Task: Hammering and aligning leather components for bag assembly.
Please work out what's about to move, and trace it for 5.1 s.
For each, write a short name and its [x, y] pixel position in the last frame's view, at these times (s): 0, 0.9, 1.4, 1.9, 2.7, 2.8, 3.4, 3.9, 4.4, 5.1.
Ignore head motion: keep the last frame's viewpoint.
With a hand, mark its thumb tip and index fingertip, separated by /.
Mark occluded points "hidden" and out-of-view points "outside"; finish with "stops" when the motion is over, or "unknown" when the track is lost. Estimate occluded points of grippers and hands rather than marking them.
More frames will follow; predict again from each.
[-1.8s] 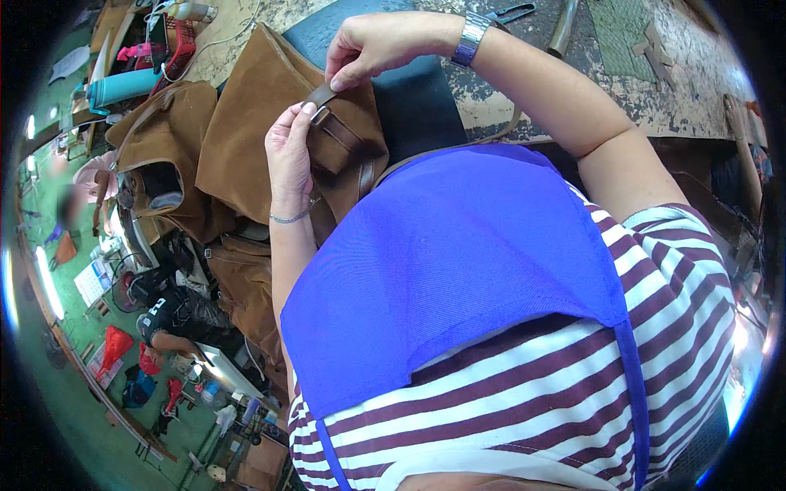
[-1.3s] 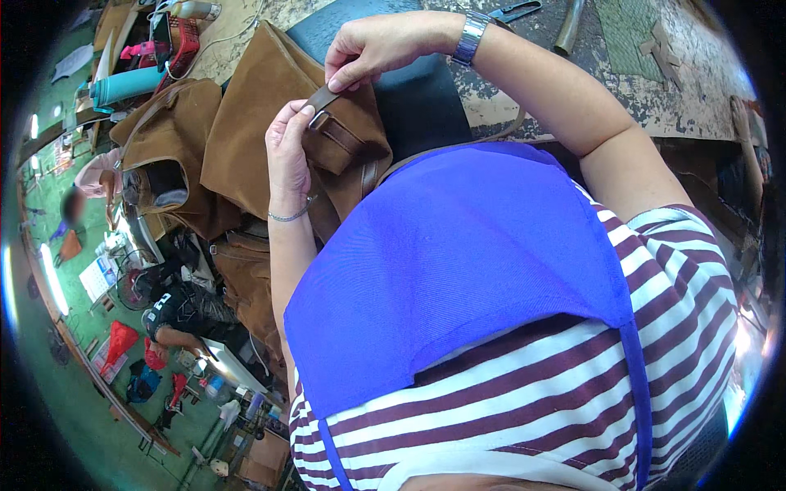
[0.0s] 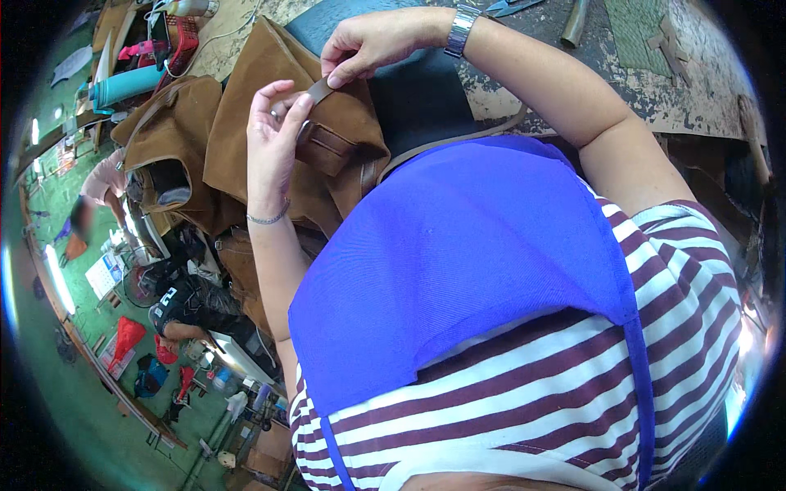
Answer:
brown suede bag: [295, 129] [260, 221] [291, 146] [308, 125] [319, 119] [319, 118] [334, 107] [336, 97] [334, 91] [269, 195]
long brown leather strip: [318, 91] [144, 43] [245, 111] [244, 113] [255, 105] [255, 104] [259, 100] [265, 83] [291, 25] [284, 96]
left hand: [307, 99]/[290, 82] [131, 146]/[94, 141] [248, 118]/[236, 105] [246, 125]/[237, 113] [252, 112]/[239, 95] [251, 110]/[240, 95] [250, 116]/[239, 105] [260, 91]/[248, 79] [233, 82]/[228, 67] [272, 75]/[284, 65]
right hand: [327, 88]/[338, 87] outside [244, 116]/[241, 101] [234, 110]/[238, 92] [253, 109]/[261, 98] [251, 106]/[259, 95] [263, 90]/[266, 83] [266, 75]/[266, 64] outside [341, 174]/[315, 125]

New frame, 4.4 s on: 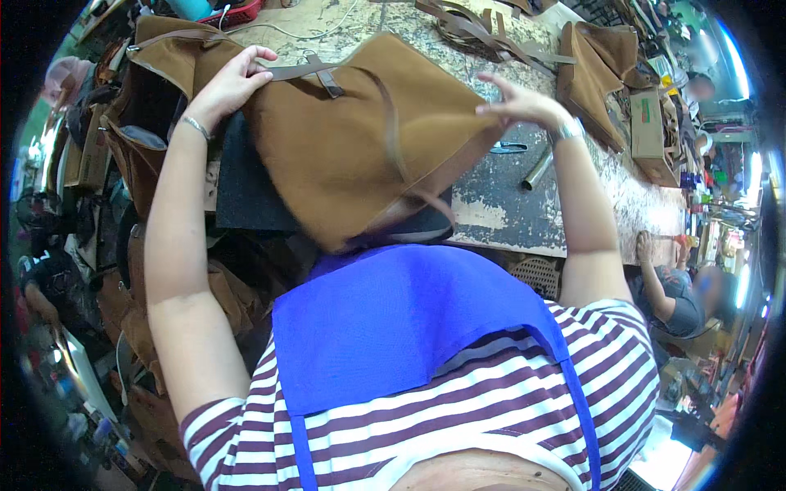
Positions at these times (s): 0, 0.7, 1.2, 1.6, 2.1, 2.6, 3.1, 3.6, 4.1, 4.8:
brown suede bag: [368, 145] [365, 187] [365, 187] [364, 169] [363, 169] [356, 179] [355, 179] [346, 177] [346, 178] [353, 177]
long brown leather strip: [350, 69] [379, 121] [338, 45] [333, 82] [335, 60] [360, 89] [302, 92] [312, 90] stops
left hand: [270, 76]/[275, 60] [375, 99]/[382, 99] [327, 56]/[330, 58] [322, 86]/[309, 61] [335, 69]/[332, 72] [334, 108]/[319, 106] [340, 141]/[331, 134] [303, 89]/[312, 79] [298, 90]/[308, 78] [302, 103]/[302, 88]
right hand: [478, 112]/[480, 77] [407, 207]/[378, 160] [496, 14]/[500, 22] [348, 78]/[360, 74] [335, 82]/[343, 61] [354, 148]/[351, 139] [316, 96]/[322, 93] [325, 93]/[330, 81] [321, 91]/[330, 92] [320, 93]/[327, 85]

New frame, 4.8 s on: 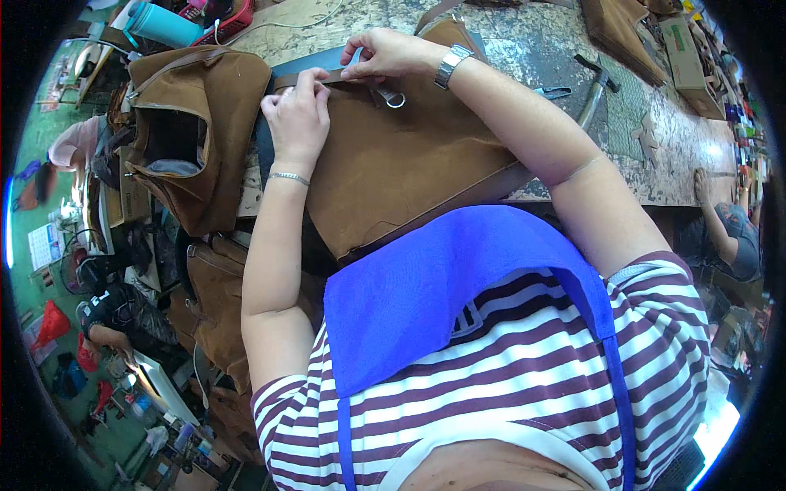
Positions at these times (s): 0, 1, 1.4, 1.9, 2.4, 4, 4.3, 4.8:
brown suede bag: [399, 153] [393, 152] [395, 154] [397, 152] [399, 149] [415, 151] [417, 150] [425, 139]
long brown leather strip: [333, 76] [332, 71] [338, 71] [346, 67] [349, 67] [369, 60] [374, 58] [385, 50]
left hand: [328, 89]/[324, 75] [317, 73]/[329, 54] [326, 70]/[325, 55] [339, 70]/[340, 51] [335, 69]/[334, 46] [354, 65]/[350, 44] [373, 59]/[370, 32] [374, 60]/[372, 35]
right hand: [344, 74]/[350, 65] [344, 74]/[352, 72] [346, 75]/[353, 74] [351, 68]/[356, 62] [364, 66]/[365, 62] [387, 57]/[387, 51] [386, 56]/[388, 50] [399, 39]/[395, 32]

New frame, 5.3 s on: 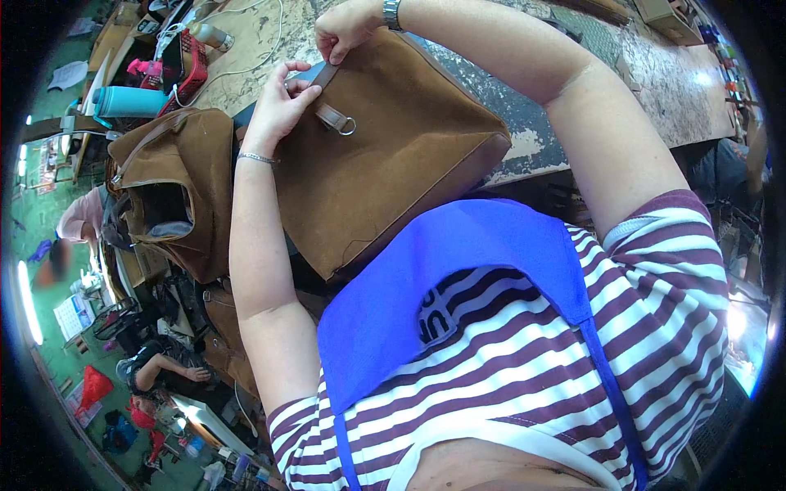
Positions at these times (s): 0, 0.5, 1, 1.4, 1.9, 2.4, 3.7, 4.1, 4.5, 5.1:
brown suede bag: [383, 152] [387, 150] [390, 147] [393, 150] [367, 147] [331, 161] [352, 160] stops
long brown leather strip: [325, 76] [334, 65] [333, 65] [331, 64] [335, 48] [335, 48] [386, 77] [373, 80] stops
left hand: [319, 87]/[308, 66] [331, 77]/[319, 54] [329, 76]/[317, 54] [326, 81]/[307, 55] [305, 228]/[281, 206] [247, 100]/[247, 80] [368, 83]/[377, 65] [361, 84]/[372, 65] stops
right hand: [337, 64]/[332, 60] [345, 62]/[342, 60] [343, 53]/[338, 48] [339, 57]/[331, 48] [442, 86]/[436, 44] [397, 198]/[384, 172] [406, 77]/[415, 75] [382, 75]/[394, 78] [376, 72]/[391, 75] [384, 79]/[391, 78]

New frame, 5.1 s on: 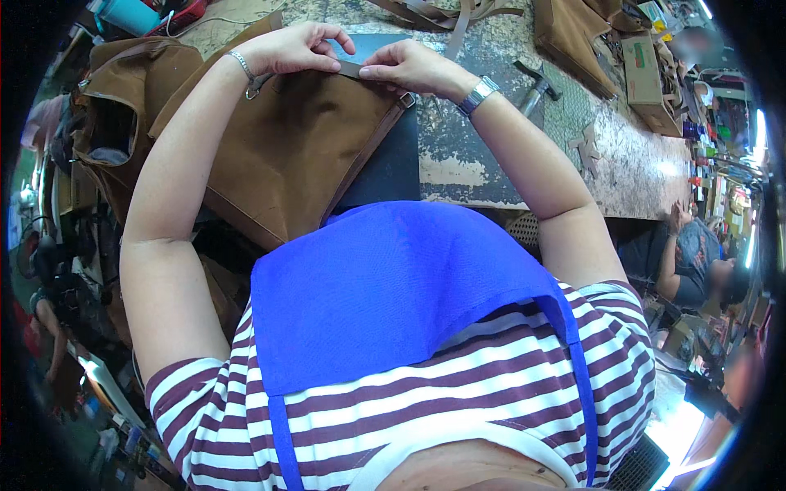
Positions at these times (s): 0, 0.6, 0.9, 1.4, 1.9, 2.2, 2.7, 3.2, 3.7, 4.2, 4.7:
brown suede bag: [301, 141] [294, 144] [293, 138] [296, 138] [297, 138] [295, 138] [295, 141] [282, 142] [277, 148] [269, 149] [262, 153]
long brown leather strip: [350, 70] [362, 71] [356, 74] [369, 76] [374, 77] [369, 78] [349, 79] [309, 98] [302, 109] [294, 115] [289, 116]
left hand: [338, 70]/[350, 55] [347, 73]/[362, 55] [344, 72]/[355, 54] [373, 74]/[383, 57] [370, 73]/[376, 58] [367, 72]/[374, 57] [355, 79]/[363, 58] [306, 107]/[311, 78] [298, 120]/[301, 91] [294, 125]/[297, 98] [283, 129]/[286, 102]
right hand: [360, 72]/[366, 74] [389, 72]/[398, 76] [378, 76]/[383, 79] [374, 78]/[378, 82] [397, 85]/[399, 89] [392, 82]/[388, 85] [370, 80]/[367, 76] [341, 91]/[343, 93] [323, 100]/[338, 105] [304, 123]/[330, 120] [304, 108]/[318, 108]

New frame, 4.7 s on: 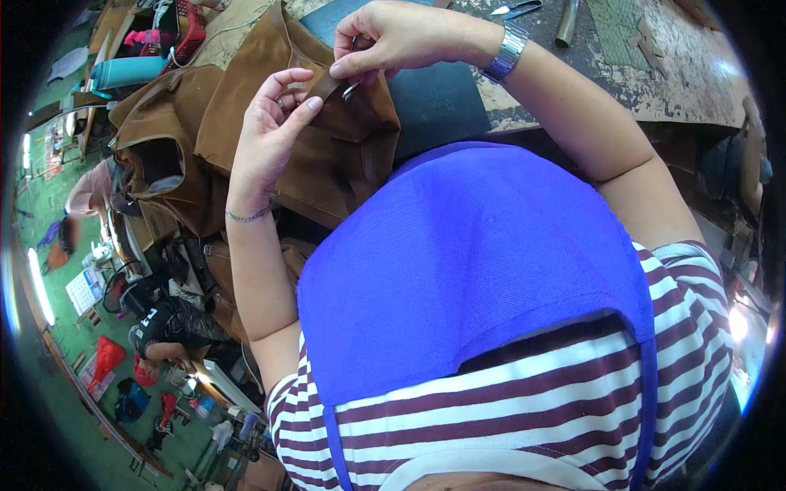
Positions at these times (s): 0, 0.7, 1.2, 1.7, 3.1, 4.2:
long brown leather strip: [324, 86] [323, 78] [326, 75] [330, 76] [310, 88] [308, 86]
left hand: [319, 100]/[313, 73] [317, 84]/[306, 58] [317, 85]/[305, 59] [317, 87]/[304, 62] [306, 104]/[285, 78] [305, 100]/[280, 84]
right hand: [331, 72]/[348, 68] [340, 72]/[353, 63] [345, 66]/[361, 59] [348, 66]/[362, 59] [326, 74]/[334, 67] [318, 84]/[320, 75]

